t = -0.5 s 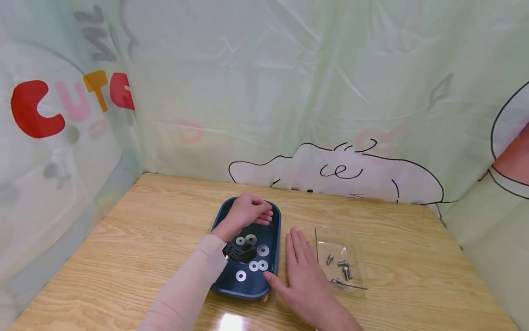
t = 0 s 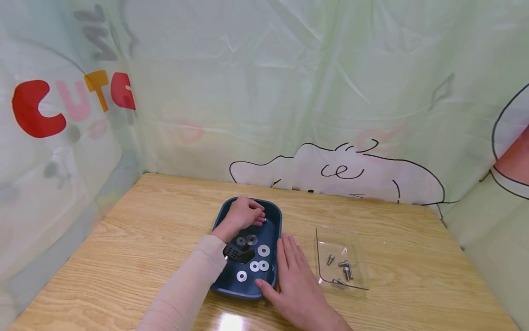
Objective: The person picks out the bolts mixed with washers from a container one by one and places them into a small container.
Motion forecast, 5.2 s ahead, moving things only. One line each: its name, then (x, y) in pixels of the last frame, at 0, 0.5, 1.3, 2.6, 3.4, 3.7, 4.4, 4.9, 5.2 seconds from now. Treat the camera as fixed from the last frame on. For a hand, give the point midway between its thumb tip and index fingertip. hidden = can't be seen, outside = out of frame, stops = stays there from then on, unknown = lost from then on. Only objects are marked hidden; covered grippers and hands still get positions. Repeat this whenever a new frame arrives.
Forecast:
small silver bolt: hidden (265, 222) (274, 232) (278, 225) (296, 225) (304, 228) (325, 238) (336, 247) (343, 256)
left hand: (276, 209) (278, 215) (289, 226) (293, 217) (312, 220) (320, 223) (341, 234) (353, 244) (358, 252)

